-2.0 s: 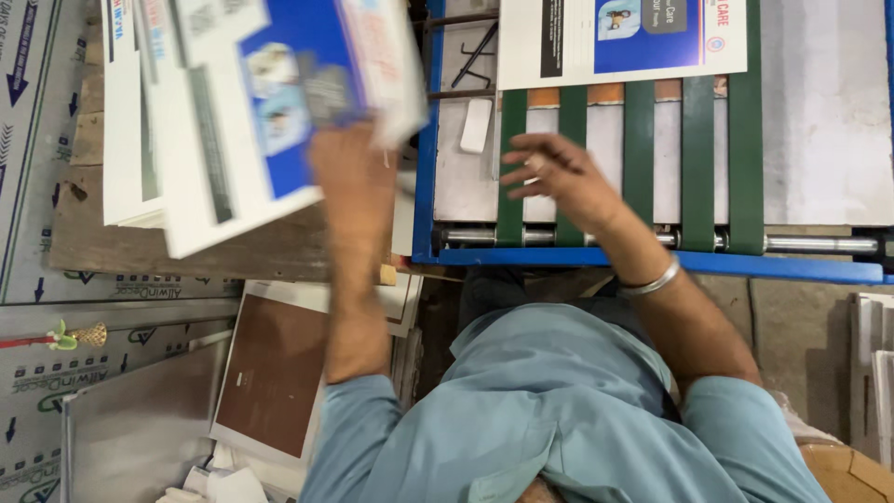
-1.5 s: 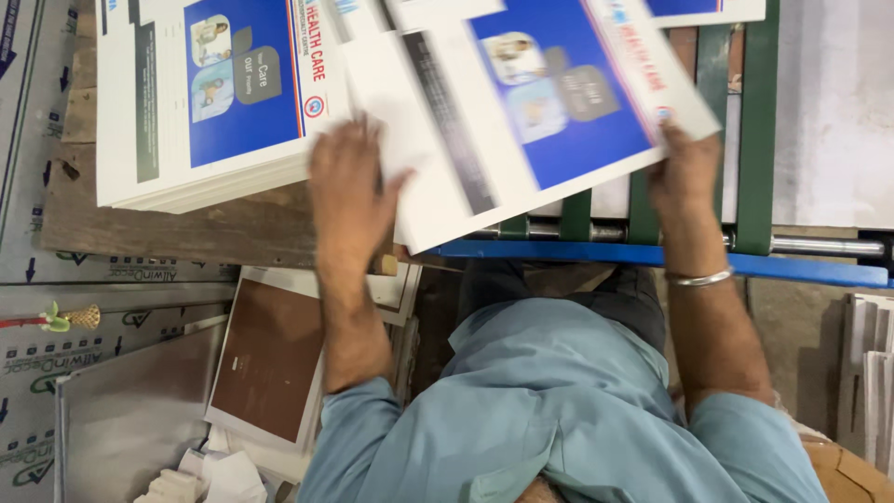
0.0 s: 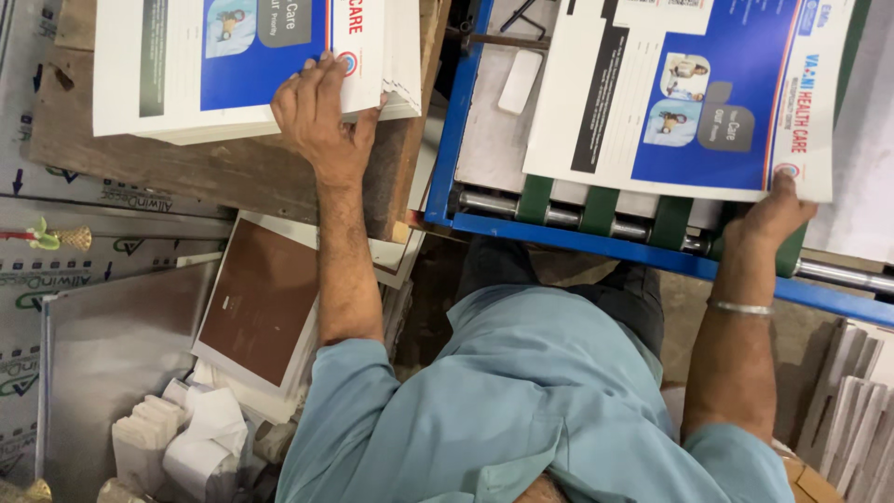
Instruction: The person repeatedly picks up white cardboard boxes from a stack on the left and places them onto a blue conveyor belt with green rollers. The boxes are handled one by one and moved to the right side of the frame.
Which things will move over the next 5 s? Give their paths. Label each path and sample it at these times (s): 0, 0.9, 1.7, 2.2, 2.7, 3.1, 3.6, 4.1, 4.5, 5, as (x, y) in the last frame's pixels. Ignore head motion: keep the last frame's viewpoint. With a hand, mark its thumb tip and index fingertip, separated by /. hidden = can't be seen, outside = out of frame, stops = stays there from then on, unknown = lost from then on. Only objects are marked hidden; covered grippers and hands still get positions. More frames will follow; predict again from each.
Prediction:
printed white and blue cardboard sheet: (698, 49) (738, 12) (738, 12) hidden hidden hidden hidden hidden hidden hidden
printed white and blue cardboard sheet: (237, 42) (210, 27) (613, 43) (709, 49) (680, 95) (694, 67) (703, 34) outside stops
printed white and blue cardboard sheet: hidden hidden (216, 39) (216, 39) (216, 39) (216, 39) (216, 39) (216, 39) outside (484, 27)
left hand: (385, 88)/(342, 51) (316, 71)/(305, 42) (412, 106)/(378, 45) (378, 98)/(356, 65) (366, 99)/(325, 68) (367, 99)/(323, 63) (366, 98)/(323, 63) (366, 95)/(324, 58) (288, 62)/(287, 33) (513, 180)/(493, 123)
right hand: (785, 165)/(806, 154) (723, 153)/(714, 146) (759, 127)/(781, 92) (826, 173)/(841, 155) (774, 247)/(791, 234) (778, 210)/(792, 202) (782, 168)/(777, 156) (716, 179)/(703, 174) (625, 135)/(612, 126) (639, 108)/(651, 70)

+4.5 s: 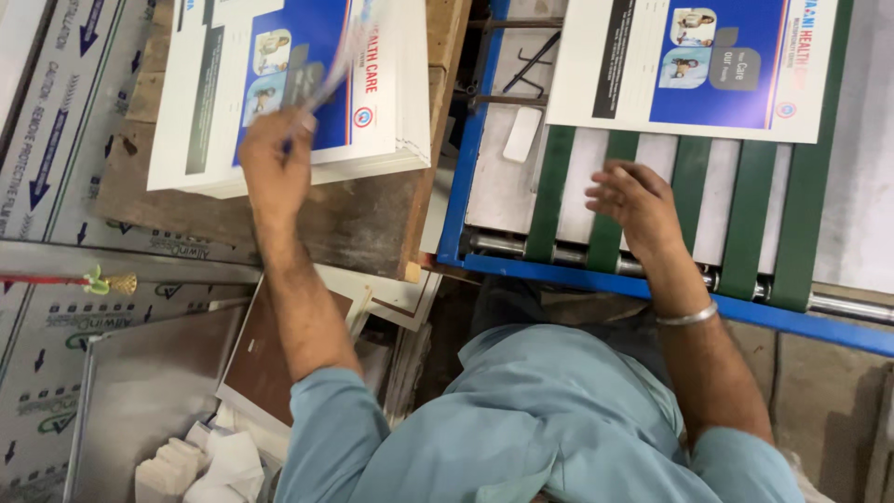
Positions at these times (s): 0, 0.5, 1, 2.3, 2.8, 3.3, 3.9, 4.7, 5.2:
printed white and blue cardboard sheet: (258, 70) (462, 89) (712, 54) (667, 107) (635, 63) (635, 63) (635, 63) hidden hidden
printed white and blue cardboard sheet: hidden (257, 86) (257, 86) (257, 86) (257, 86) (194, 143) (474, 122) (683, 85) (676, 110)
left hand: (311, 127)/(311, 104) (509, 216)/(488, 166) (371, 150)/(355, 123) (375, 153)/(352, 127) (369, 156)/(345, 129) (308, 132)/(303, 117) (483, 196)/(460, 153) (368, 156)/(348, 128) (365, 158)/(351, 137)
right hand: (614, 170)/(604, 163) (622, 145)/(630, 112) (806, 173)/(825, 154) (757, 215)/(755, 204) (736, 225)/(730, 219) (678, 187)/(669, 180) (634, 143)/(648, 104) (797, 185)/(815, 168) (770, 258)/(791, 239)

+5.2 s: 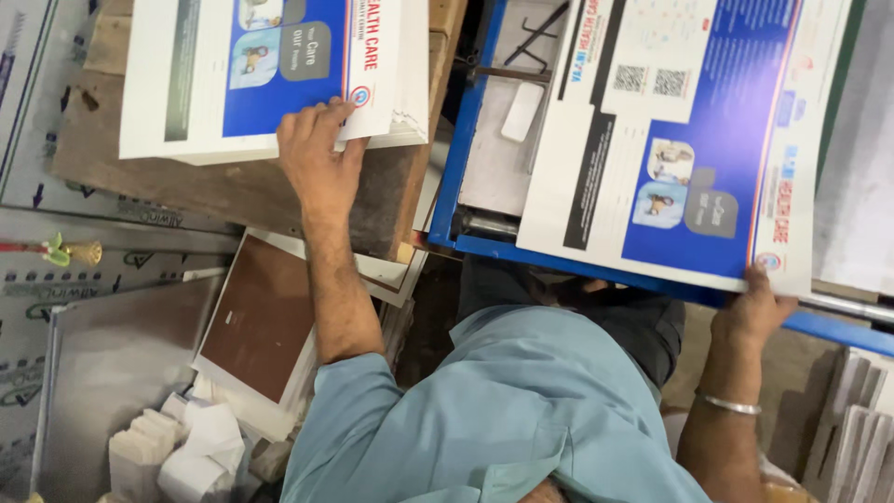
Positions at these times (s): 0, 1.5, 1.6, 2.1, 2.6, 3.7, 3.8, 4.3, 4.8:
printed white and blue cardboard sheet: (684, 105) (685, 29) (685, 29) (685, 29) hidden hidden hidden hidden hidden
printed white and blue cardboard sheet: (258, 53) (218, 72) (346, 65) (608, 60) (712, 65) (682, 89) (683, 84) (689, 47) (689, 47)
printed white and blue cardboard sheet: hidden hidden (249, 67) (249, 67) (249, 67) (249, 67) (249, 67) (249, 67) (191, 36)
left hand: (361, 129)/(348, 103) (331, 70)/(326, 38) (442, 115)/(440, 80) (412, 150)/(384, 93) (367, 135)/(351, 101) (392, 137)/(358, 99) (392, 137)/(358, 98) (382, 127)/(355, 93) (271, 79)/(265, 51)
right hand: (753, 260)/(774, 243) (676, 156)/(662, 145) (621, 151)/(605, 132) (732, 155)/(760, 124) (798, 188)/(823, 172) (766, 208)/(782, 193) (766, 201)/(782, 182) (762, 199)/(746, 197) (728, 204)/(717, 201)

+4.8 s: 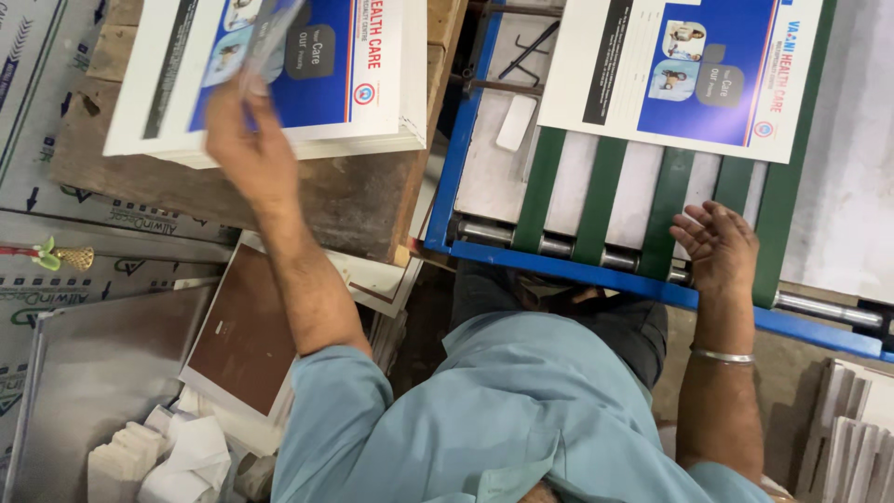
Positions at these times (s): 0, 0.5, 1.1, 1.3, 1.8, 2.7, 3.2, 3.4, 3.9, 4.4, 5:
printed white and blue cardboard sheet: (210, 56) (366, 95) (650, 75) (682, 87) (661, 116) (683, 84) (689, 53) (689, 53) (689, 53) hidden hidden
printed white and blue cardboard sheet: hidden (255, 111) (255, 111) (255, 111) (255, 111) (255, 111) (255, 111) (242, 72) (496, 104) (689, 85) (670, 112)
left hand: (283, 93)/(277, 68) (478, 159)/(474, 122) (375, 144)/(351, 105) (364, 144)/(356, 115) (375, 138)/(359, 111) (374, 141)/(359, 112) (358, 138)/(349, 103) (332, 100)/(327, 82) (509, 202)/(496, 149) (382, 131)/(363, 96) (380, 129)/(362, 97)
right hand: (719, 207)/(708, 205) (602, 187)/(587, 170) (765, 165)/(777, 144) (781, 187)/(797, 168) (754, 237)/(774, 227) (755, 190)/(751, 179) (729, 187)/(721, 185) (677, 165)/(667, 156) (632, 150)/(644, 113) (798, 180)/(809, 157) (766, 232)/(781, 223)

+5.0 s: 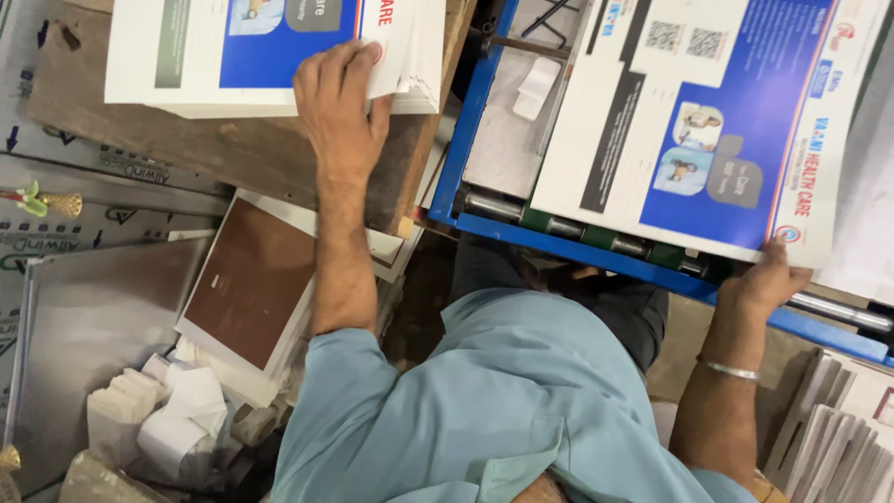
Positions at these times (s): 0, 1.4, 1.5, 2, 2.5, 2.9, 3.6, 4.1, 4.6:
printed white and blue cardboard sheet: (705, 98) (726, 49) (726, 49) (726, 49) (726, 49) hidden hidden hidden hidden
printed white and blue cardboard sheet: (254, 35) (254, 35) (254, 35) (392, 32) (652, 60) (764, 70) (700, 113) (713, 88) (801, 61)
left hand: (389, 83)/(372, 43) (392, 77)/(360, 40) (384, 78)/(359, 39) (487, 134)/(491, 85) (439, 112)/(409, 48) (376, 74)/(369, 38) (393, 79)/(365, 48) (402, 77)/(367, 36) (371, 45)/(357, 16)
right hand: (778, 237)/(795, 228) (771, 207)/(761, 203) (761, 204)/(751, 199) (604, 171)/(584, 151) (750, 154)/(776, 131) (822, 202)/(840, 187) (753, 259)/(775, 243) (761, 210)/(768, 196) (700, 245)/(698, 236)

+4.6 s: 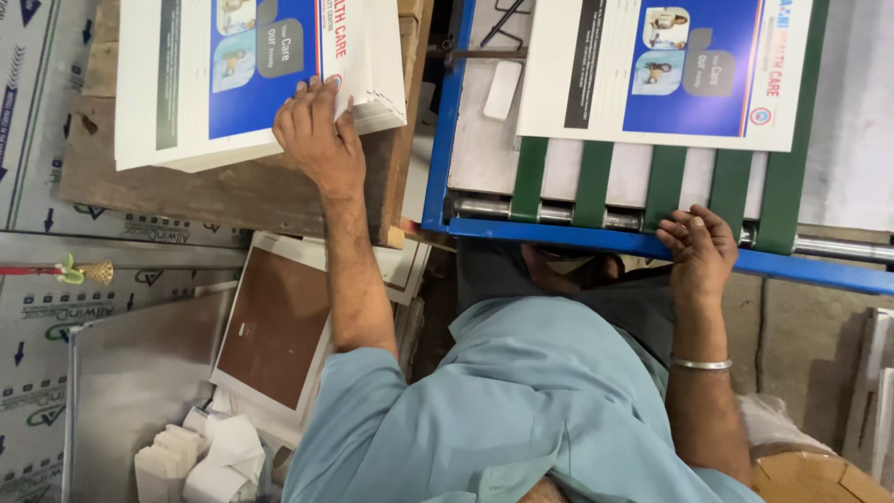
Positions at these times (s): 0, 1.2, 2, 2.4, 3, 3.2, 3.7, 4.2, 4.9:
printed white and blue cardboard sheet: (235, 56) (235, 56) (384, 129) (610, 59) (625, 55) (640, 40) (621, 3) stops
printed white and blue cardboard sheet: hidden hidden hidden (219, 127) (219, 127) (219, 127) (219, 127) (231, 97) (461, 83)
left hand: (348, 101)/(332, 80) (351, 111)/(334, 77) (500, 167)/(476, 120) (361, 129)/(333, 96) (364, 112)/(329, 88) (369, 117)/(333, 86) (366, 131)/(340, 100) (308, 123)/(299, 91) (499, 180)/(475, 120)
right hand: (699, 216)/(695, 208) (707, 221)/(703, 213) (639, 109)/(642, 76) (796, 121)/(806, 107) (777, 134)/(789, 109) (782, 115)/(785, 97) (768, 158)/(755, 159) (695, 146)/(681, 143) (621, 108)/(621, 81)

